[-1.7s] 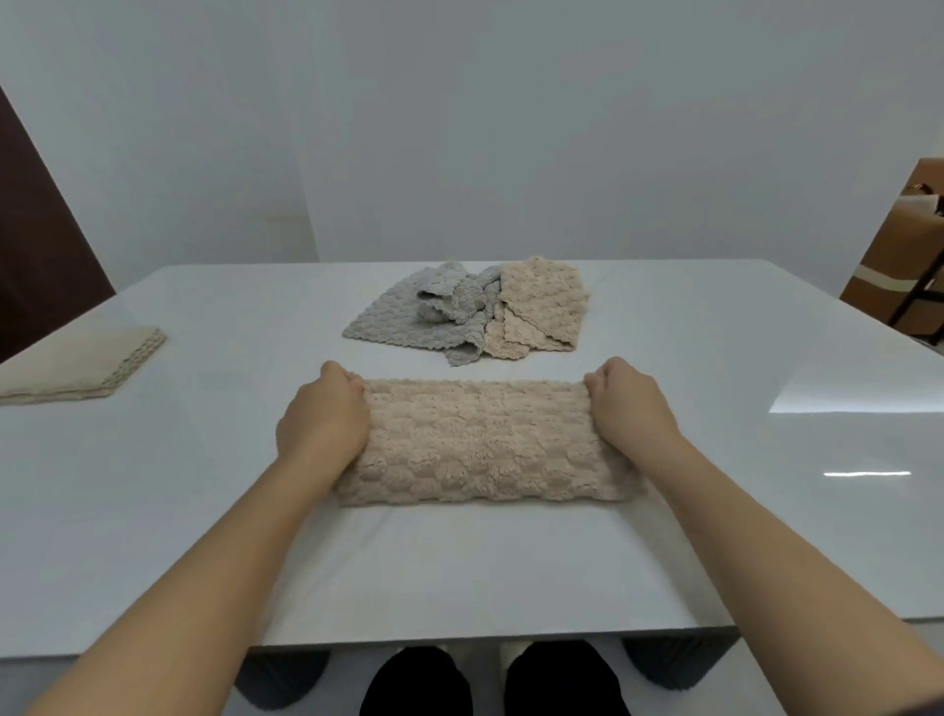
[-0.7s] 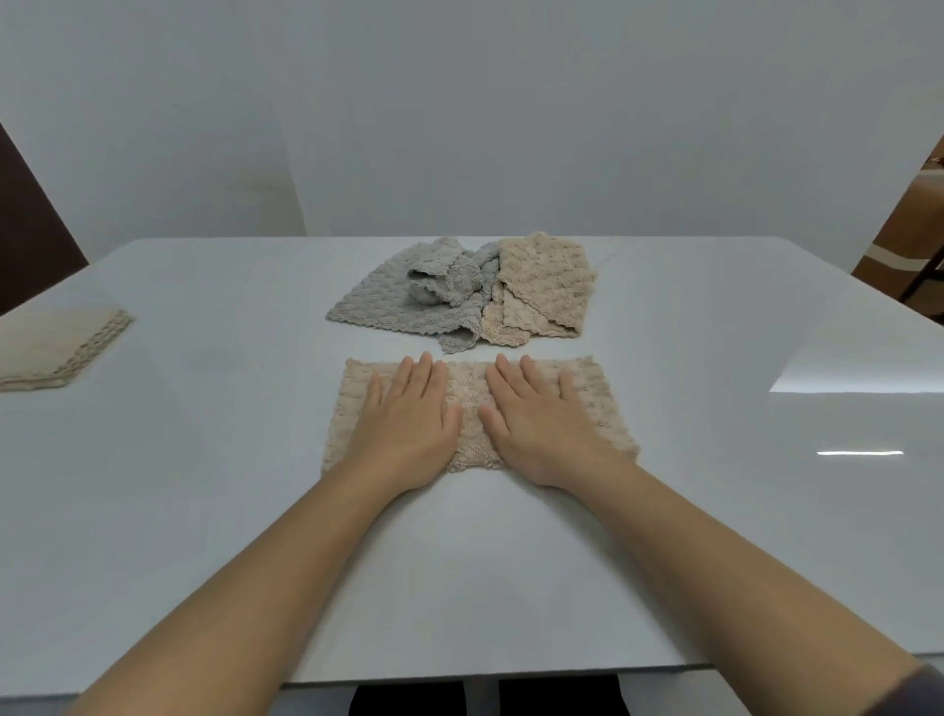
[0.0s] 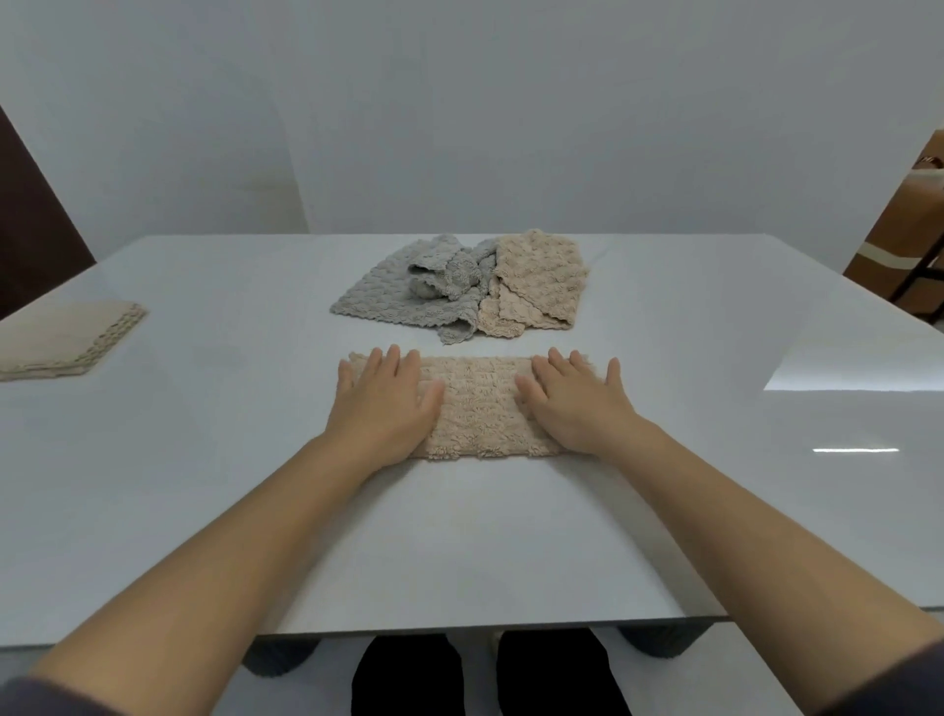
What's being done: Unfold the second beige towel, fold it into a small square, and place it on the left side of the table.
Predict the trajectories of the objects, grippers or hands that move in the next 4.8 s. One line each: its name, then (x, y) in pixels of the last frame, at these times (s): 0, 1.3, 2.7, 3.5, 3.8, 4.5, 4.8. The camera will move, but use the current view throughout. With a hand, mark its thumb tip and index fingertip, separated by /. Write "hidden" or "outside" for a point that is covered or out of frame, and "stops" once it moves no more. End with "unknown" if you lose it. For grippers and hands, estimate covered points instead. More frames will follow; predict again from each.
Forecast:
beige textured towel: (479, 406) (492, 405) (486, 407) (465, 410) (464, 408) (439, 399) (450, 390)
left hand: (434, 376)/(413, 348) (387, 375)/(376, 346) (458, 386)/(442, 349) (360, 379)/(328, 387) (377, 372)/(367, 383) (338, 344)/(340, 354) (418, 274)/(428, 285)
right hand: (527, 374)/(540, 371) (406, 366)/(412, 324) (525, 387)/(528, 351) (465, 389)/(472, 349) (466, 391)/(473, 352) (435, 390)/(446, 353) (476, 286)/(439, 313)

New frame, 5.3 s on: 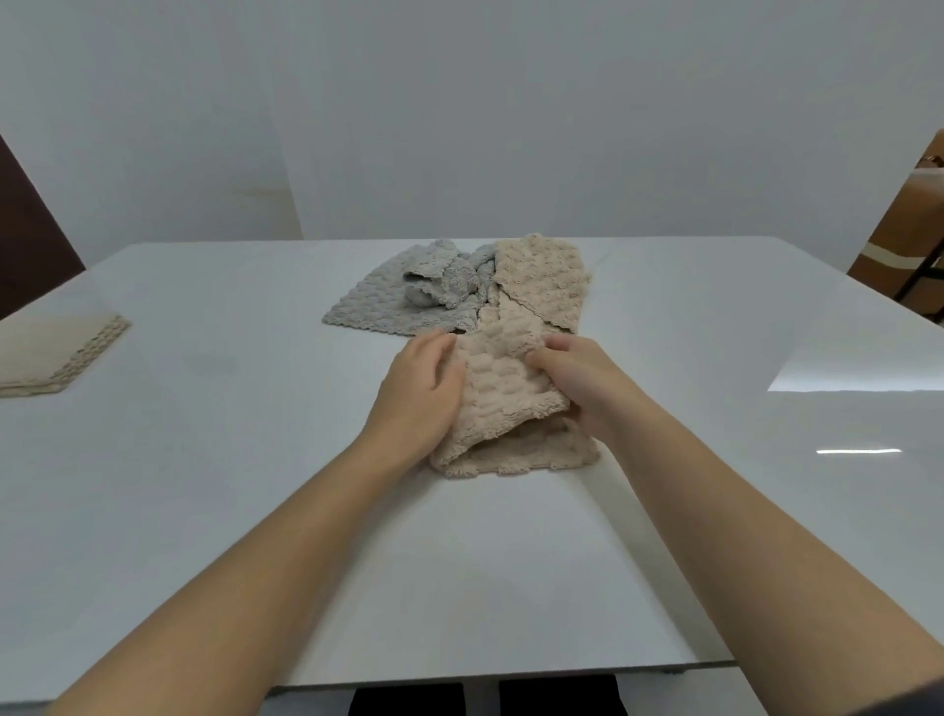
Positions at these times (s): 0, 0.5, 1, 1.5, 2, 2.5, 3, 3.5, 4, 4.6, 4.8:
beige textured towel: (509, 399) (521, 406) (512, 414) (459, 412) (462, 419) (460, 417) (457, 419) (484, 424) (475, 417) stops
left hand: (456, 356)/(456, 329) (498, 388)/(484, 345) (449, 364)/(461, 340) (390, 406)/(395, 383) (419, 421)/(409, 424) (420, 418)/(419, 413) (393, 417)/(377, 431) (472, 392)/(461, 349) (464, 370)/(468, 360) (467, 387)/(469, 354) (467, 388)/(465, 355)
right hand: (523, 365)/(514, 363) (555, 378)/(558, 386) (543, 381)/(558, 353) (456, 377)/(467, 345) (460, 378)/(473, 354) (460, 378)/(473, 353) (462, 378)/(475, 352) (506, 343)/(502, 322) (538, 405)/(533, 419) (466, 440)/(480, 429) (488, 437)/(518, 439)

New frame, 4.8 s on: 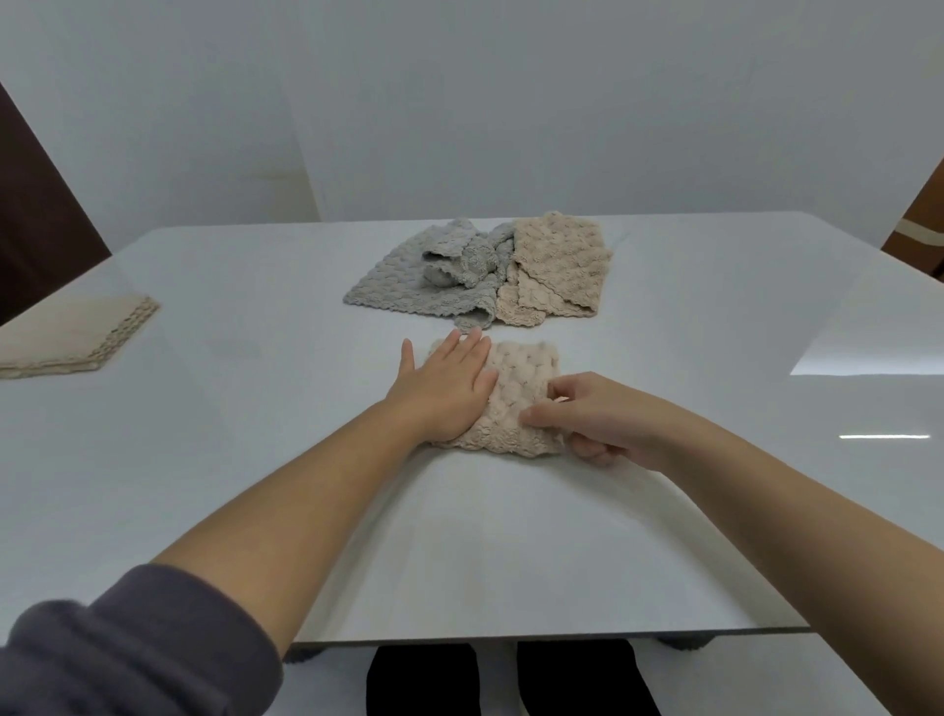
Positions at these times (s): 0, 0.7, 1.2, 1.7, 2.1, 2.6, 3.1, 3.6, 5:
beige textured towel: (496, 397) (493, 398) (486, 398) (486, 402) (486, 400) (484, 400) (477, 396) (456, 406) (454, 401)
left hand: (488, 366)/(485, 334) (488, 364)/(483, 328) (474, 363)/(467, 323) (472, 374)/(460, 335) (473, 376)/(457, 336) (472, 366)/(462, 330) (429, 445)/(407, 336) (364, 349)/(339, 314) (423, 376)/(418, 329)
right hand: (510, 413)/(540, 414) (541, 405)/(554, 416) (493, 363)/(516, 324) (493, 371)/(517, 332) (494, 368)/(518, 328) (492, 369)/(518, 331) (517, 323)/(523, 315) (533, 341)/(545, 384) (470, 364)/(470, 316)

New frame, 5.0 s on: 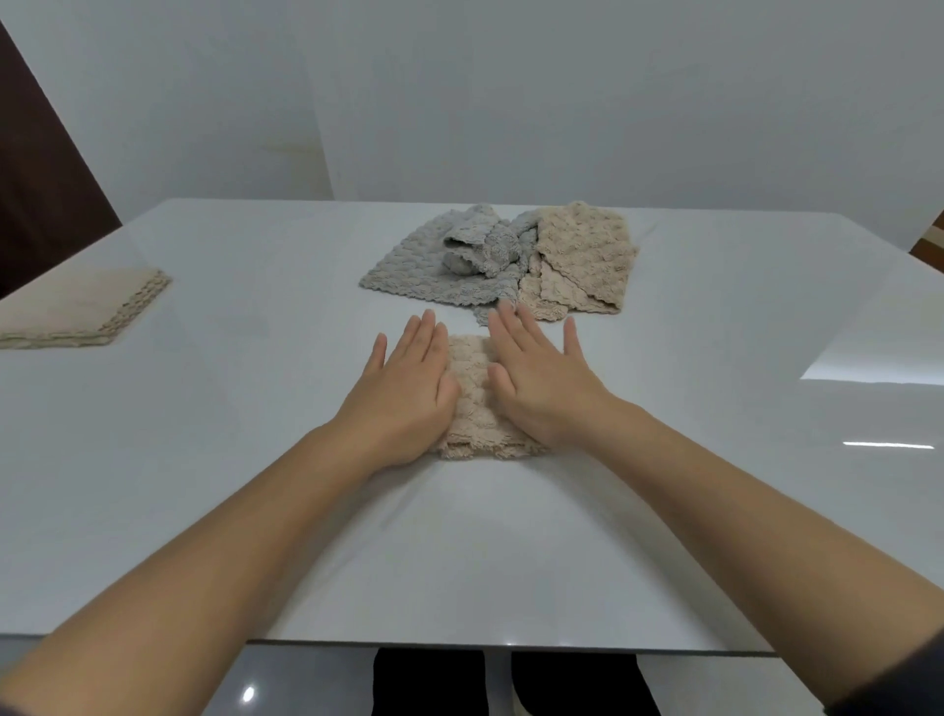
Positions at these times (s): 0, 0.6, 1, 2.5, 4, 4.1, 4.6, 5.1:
beige textured towel: (474, 396) (466, 398) (472, 396) (445, 403) (308, 265) (299, 255) (301, 249) (317, 222)
left hand: (444, 368)/(439, 319) (448, 388)/(442, 339) (451, 449)/(433, 340) (361, 360)/(344, 328) (266, 263)/(272, 254) (258, 245)/(257, 233) (274, 243)/(271, 219) (293, 238)/(302, 212)
right hand: (492, 359)/(494, 309) (477, 386)/(476, 340) (503, 359)/(511, 314) (499, 335)/(501, 321) (350, 254)/(344, 263) (342, 252)/(337, 251) (315, 252)/(327, 240) (348, 242)/(336, 222)

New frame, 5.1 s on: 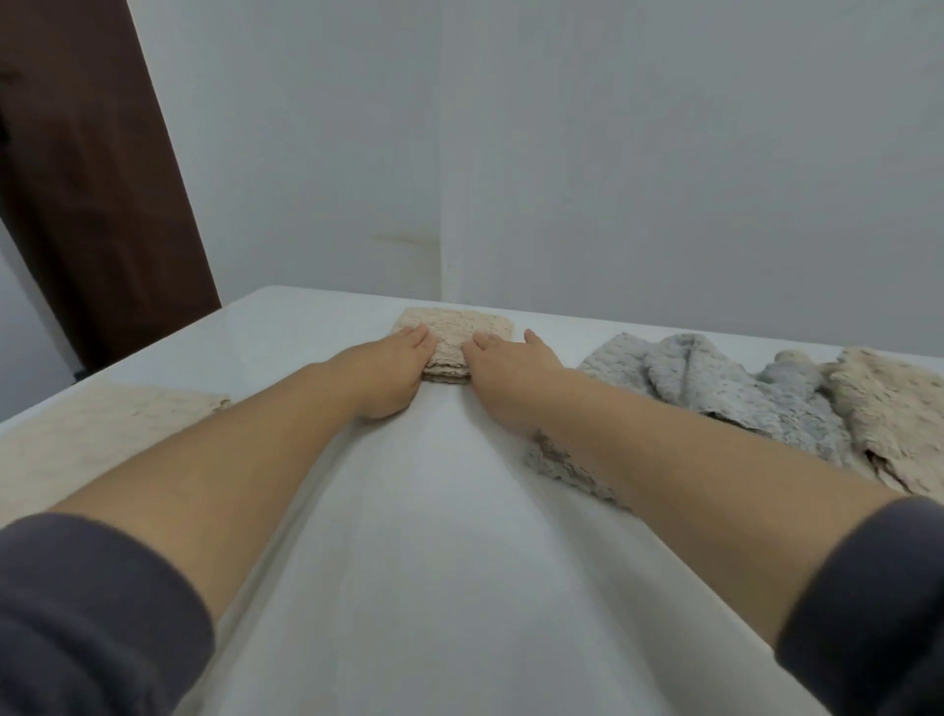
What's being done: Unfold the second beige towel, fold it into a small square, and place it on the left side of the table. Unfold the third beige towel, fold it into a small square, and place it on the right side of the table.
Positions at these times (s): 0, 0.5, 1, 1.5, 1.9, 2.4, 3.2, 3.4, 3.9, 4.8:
beige textured towel: (892, 413) (892, 413) (921, 420) (901, 436) (912, 446) outside outside outside outside outside
left hand: (414, 359)/(430, 323) (451, 364)/(450, 314) (844, 480)/(850, 406) (807, 511)/(793, 513) outside unknown
right hand: (491, 374)/(473, 341) (529, 362)/(517, 347) (897, 484)/(904, 501) outside outside unknown

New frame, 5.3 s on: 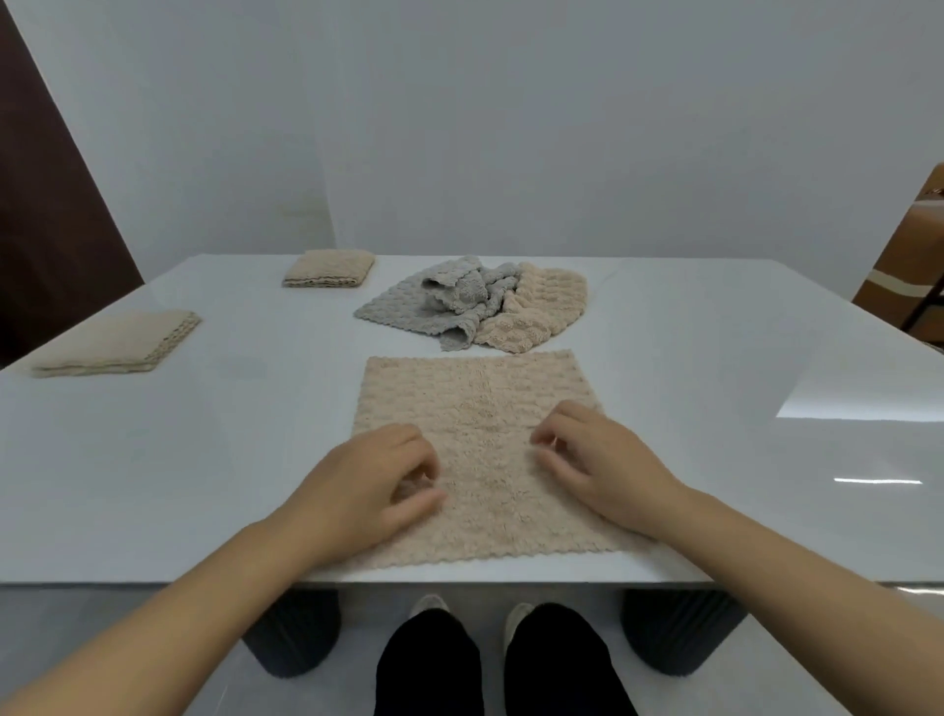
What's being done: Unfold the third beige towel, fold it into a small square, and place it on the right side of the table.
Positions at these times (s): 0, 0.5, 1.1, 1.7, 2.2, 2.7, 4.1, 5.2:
beige textured towel: (481, 447) (485, 472) (490, 434) (482, 412) (487, 410) (492, 397) (480, 407) (467, 407)
left hand: (447, 490)/(433, 480) (423, 587)/(429, 559) (362, 406)/(363, 413) (389, 365)/(387, 371) (389, 371)/(387, 364) (385, 372)/(388, 351) (506, 382)/(496, 348) (419, 387)/(412, 354)
right hand: (534, 446)/(530, 444) (565, 607)/(539, 530) (603, 389)/(623, 421) (566, 372)/(565, 374) (569, 362)/(571, 337) (579, 335)/(573, 339) (555, 364)/(571, 337) (479, 377)/(490, 346)

